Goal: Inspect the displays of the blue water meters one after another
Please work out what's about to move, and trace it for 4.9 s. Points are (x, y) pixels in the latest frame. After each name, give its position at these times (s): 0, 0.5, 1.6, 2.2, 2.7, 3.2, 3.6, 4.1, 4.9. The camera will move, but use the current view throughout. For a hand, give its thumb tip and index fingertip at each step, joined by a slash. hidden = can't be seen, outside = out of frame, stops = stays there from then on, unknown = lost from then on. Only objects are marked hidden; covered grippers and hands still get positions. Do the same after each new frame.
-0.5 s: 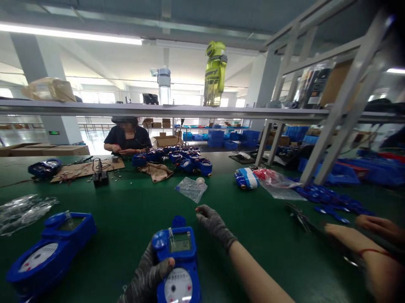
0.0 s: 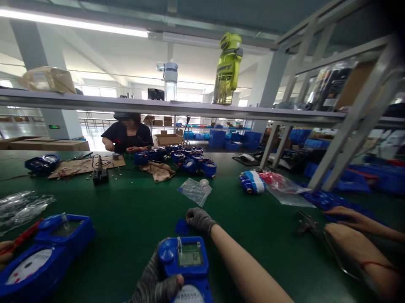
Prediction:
blue water meter with LCD and white dial: (187, 279) (189, 281) (190, 290) (191, 287) (189, 283) (191, 287) (181, 289) (187, 287) (156, 281)
left hand: (176, 270)/(167, 242) (180, 272)/(171, 240) (184, 274)/(179, 246) (185, 274)/(177, 245) (182, 276)/(175, 246) (169, 259)/(173, 240) (171, 258)/(174, 241) (172, 260)/(169, 241) (155, 251)/(159, 234)
right hand: (189, 221)/(187, 219) (205, 230)/(204, 230) (213, 283)/(211, 285) outside/(208, 302) (210, 239)/(208, 237) (204, 245)/(202, 247) (172, 287)/(166, 279) outside (192, 228)/(188, 226)

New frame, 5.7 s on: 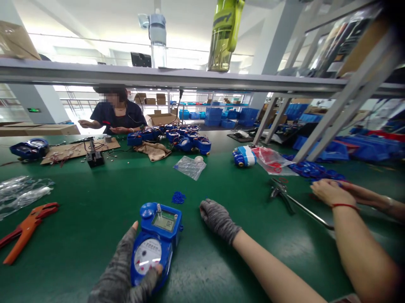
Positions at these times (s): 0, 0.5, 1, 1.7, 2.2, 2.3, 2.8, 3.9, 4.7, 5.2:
blue water meter with LCD and white dial: (157, 238) (156, 240) (155, 240) (157, 242) (157, 241) (158, 241) (149, 253) (150, 255) (151, 254) (151, 257)
left hand: (157, 254)/(135, 223) (154, 270)/(137, 233) (154, 270)/(137, 234) (154, 270)/(138, 234) (154, 269)/(138, 234) (154, 270)/(138, 234) (126, 256)/(127, 242) (131, 244)/(134, 233) stops
right hand: (203, 208)/(202, 211) (203, 212)/(202, 212) (194, 222)/(192, 223) (187, 245)/(180, 234) (180, 231)/(176, 227) (179, 233)/(177, 229) (192, 200)/(190, 197) (196, 199)/(194, 198) (198, 206)/(197, 206) (198, 207)/(197, 208)

